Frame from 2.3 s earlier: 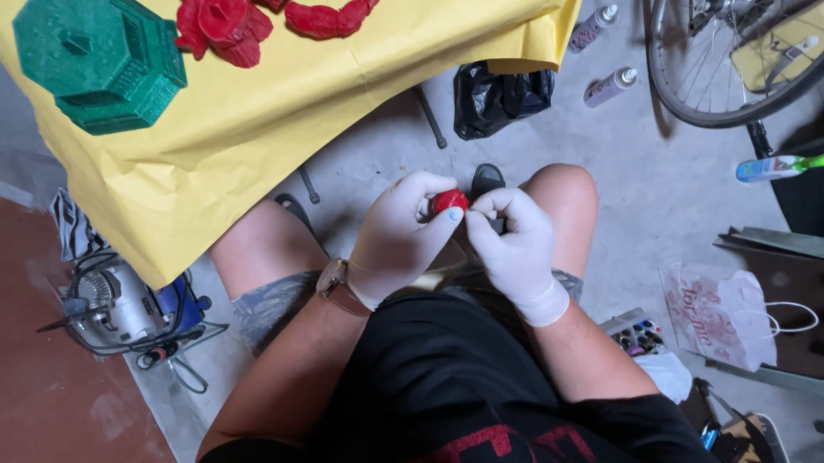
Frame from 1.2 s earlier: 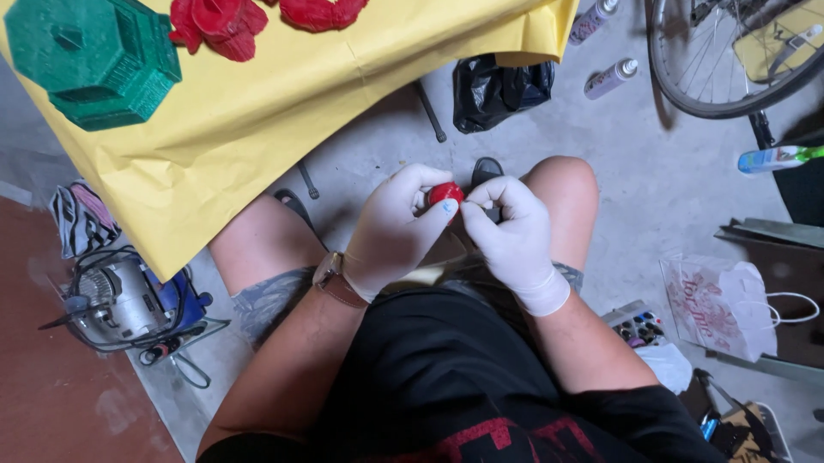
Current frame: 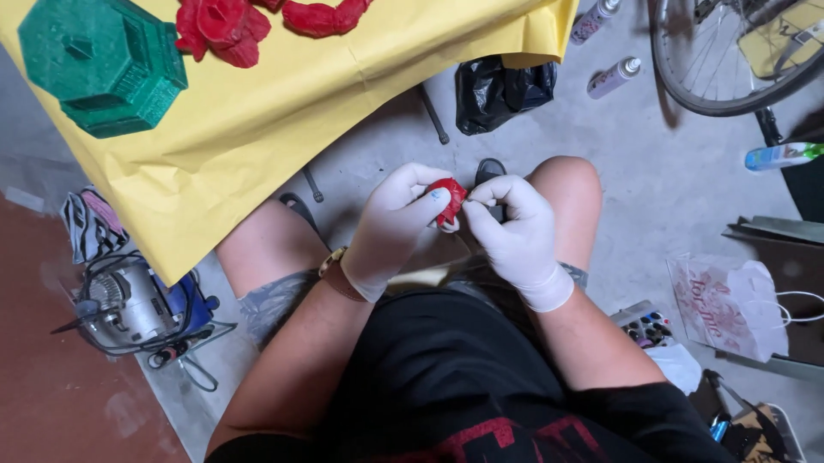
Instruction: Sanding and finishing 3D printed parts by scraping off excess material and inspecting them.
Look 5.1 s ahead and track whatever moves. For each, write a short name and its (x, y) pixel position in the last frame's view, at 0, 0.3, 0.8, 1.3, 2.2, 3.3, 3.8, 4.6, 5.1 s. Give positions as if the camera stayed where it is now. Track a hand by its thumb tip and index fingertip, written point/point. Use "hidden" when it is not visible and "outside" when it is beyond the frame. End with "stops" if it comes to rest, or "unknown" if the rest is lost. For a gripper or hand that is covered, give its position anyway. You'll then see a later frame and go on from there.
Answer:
small spiky red printed head piece: (447, 198) (447, 197) (446, 196) (452, 201) (465, 196) (464, 199) stops
folded piece of sandpaper: (465, 207) (468, 209) (479, 201) (481, 212) (494, 215) (485, 228) stops
left hand: (446, 191)/(453, 179) (444, 190)/(452, 180) (440, 189)/(449, 176) (447, 203)/(452, 176) (466, 208)/(468, 172) (477, 216)/(465, 179) (475, 213)/(463, 175) (466, 217)/(460, 196) (464, 222)/(456, 199)
right hand: (471, 205)/(476, 201) (470, 203)/(476, 200) (479, 199)/(485, 193) (476, 198)/(482, 193) (492, 194)/(490, 189) (484, 209)/(493, 202) (484, 207)/(492, 201) (478, 206)/(485, 202) (475, 210)/(483, 206)

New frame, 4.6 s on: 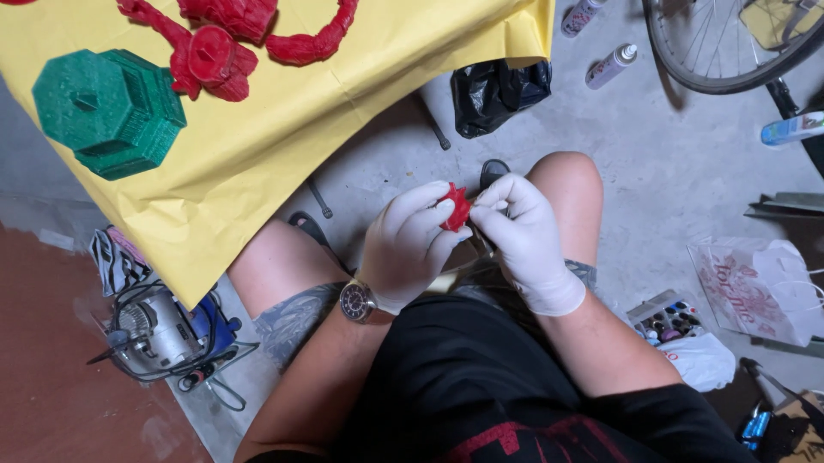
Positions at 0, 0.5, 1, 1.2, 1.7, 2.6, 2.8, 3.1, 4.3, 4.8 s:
folded piece of sandpaper: (480, 235) (481, 237) (480, 231) (480, 229) (483, 239) (480, 243) (482, 242) (496, 229) (483, 236) (487, 239)
left hand: (459, 222)/(450, 202) (459, 227)/(447, 205) (460, 228)/(447, 208) (461, 227)/(447, 207) (464, 230)/(447, 209) (463, 229)/(446, 212) (463, 229)/(446, 213) (462, 226)/(438, 207) (457, 223)/(456, 185) (458, 224)/(465, 186)
right hand: (472, 209)/(478, 205) (469, 214)/(477, 210) (466, 208)/(474, 208) (466, 208)/(474, 209) (470, 208)/(477, 205) (469, 214)/(476, 215) (471, 213)/(477, 212) (480, 191)/(486, 190) (468, 222)/(474, 215) (471, 221)/(476, 217)

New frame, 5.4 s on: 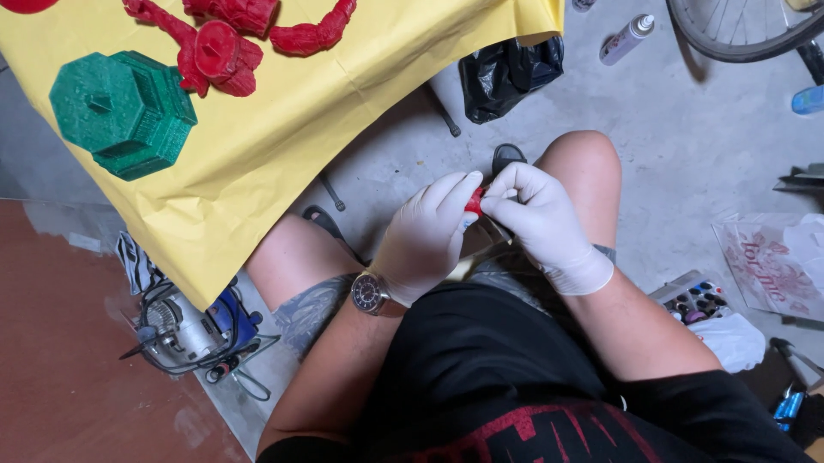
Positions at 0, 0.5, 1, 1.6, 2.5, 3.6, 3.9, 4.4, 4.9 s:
small spiky red printed head piece: (475, 202) (475, 202) (476, 202) (471, 201) (467, 197) (468, 206) (471, 217) (462, 233) (464, 235)
folded piece of sandpaper: (497, 225) (498, 228) (498, 230) (496, 228) (484, 199) (501, 219) (511, 217) (496, 219) (493, 227)
left hand: (473, 213)/(478, 175) (472, 211)/(477, 173) (473, 212)/(478, 175) (468, 210)/(472, 170) (467, 205)/(469, 168) (481, 205)/(481, 189) (485, 212)/(485, 202) (472, 228)/(461, 243) (472, 230)/(465, 239)
right hand: (482, 206)/(488, 202) (483, 207)/(489, 204) (484, 206)/(488, 204) (481, 209)/(486, 205) (482, 209)/(485, 205) (490, 197)/(498, 195) (500, 194)/(507, 192) (488, 217)/(495, 209) (486, 219)/(497, 215)

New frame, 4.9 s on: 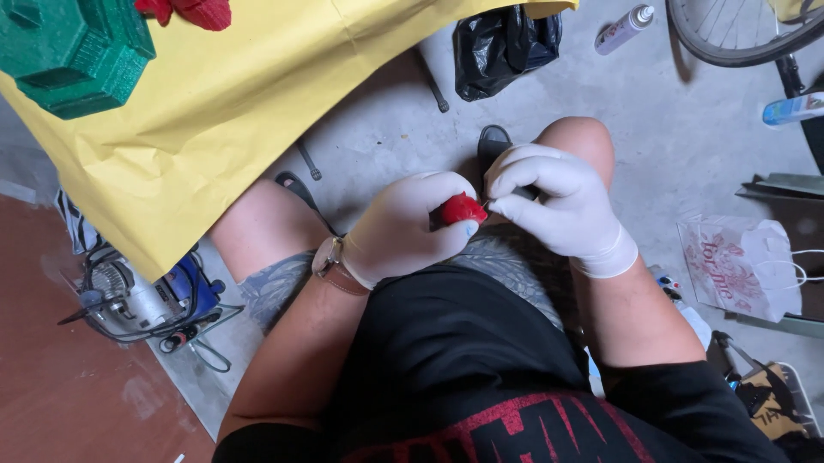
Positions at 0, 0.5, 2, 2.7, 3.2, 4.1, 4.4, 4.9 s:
small spiky red printed head piece: (462, 211) (476, 210) hidden hidden hidden outside outside hidden
folded piece of sandpaper: (492, 206) (520, 190) (467, 162) (454, 162) (451, 136) (475, 89) (428, 114) (425, 118)
chunky red printed part: hidden hidden outside outside outside (401, 140) (396, 135) (399, 129)
left hand: (472, 207)/(463, 215) (471, 210)/(489, 198) outside outside outside (421, 156)/(400, 126) (411, 137)/(400, 122) (411, 131)/(399, 120)
right hand: (485, 196)/(497, 193) (506, 181)/(515, 175) (476, 159)/(464, 136) (461, 156)/(462, 140) (464, 148)/(456, 127) (474, 90)/(479, 76) (433, 113)/(424, 102) (425, 123)/(419, 117)

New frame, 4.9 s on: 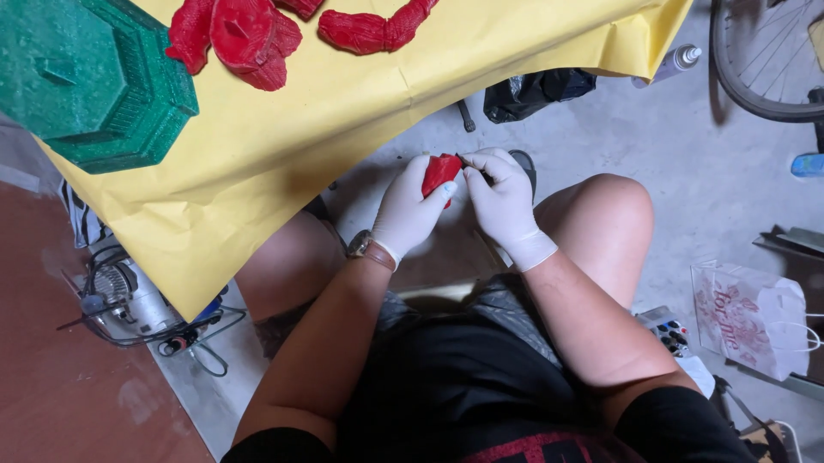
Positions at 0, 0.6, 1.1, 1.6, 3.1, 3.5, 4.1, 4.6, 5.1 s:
folded piece of sandpaper: (467, 163) (463, 166) (462, 166) (466, 167) (465, 172) (466, 166) (468, 171) (462, 176) (461, 179)
chunky red printed part: (440, 175) (442, 180) (445, 179) (448, 179) (446, 185) (446, 178) (446, 181) (445, 189) (444, 191)
left hand: (452, 177)/(439, 160) (453, 188)/(440, 170) (458, 186)/(443, 168) (459, 186)/(441, 170) (459, 189)/(444, 180) (456, 187)/(443, 176) (457, 188)/(442, 174) (460, 198)/(447, 189) (457, 203)/(444, 196)
right hand: (467, 168)/(461, 161) (468, 171)/(462, 169) (468, 174)/(461, 169) (470, 176)/(462, 170) (472, 174)/(464, 173) (471, 174)/(465, 173) (468, 177)/(464, 174) (473, 176)/(464, 176) (471, 181)/(464, 182)

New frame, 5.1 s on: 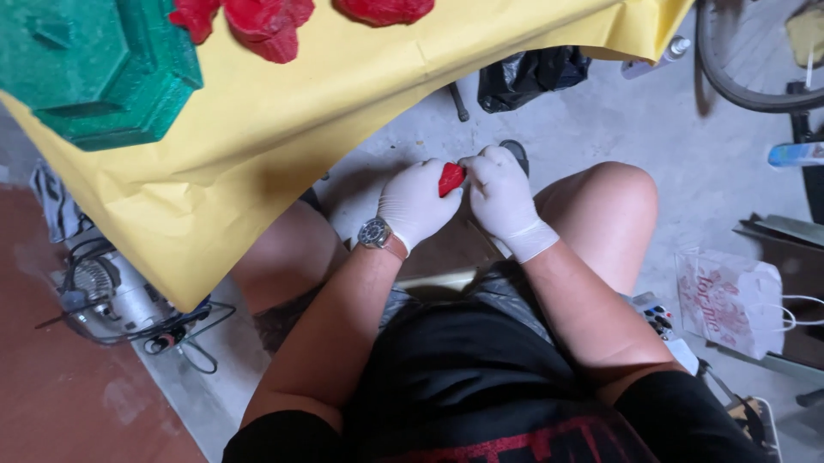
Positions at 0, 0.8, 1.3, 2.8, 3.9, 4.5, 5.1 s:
folded piece of sandpaper: (465, 166) (461, 171) (466, 167) (473, 167) (471, 169) (475, 175) (480, 176)
chunky red printed part: (451, 177) (448, 183) (452, 180) (455, 188) stops
left hand: (464, 189)/(449, 183) (459, 193)/(444, 188) (460, 193)/(444, 188) (465, 198)/(461, 194) stops

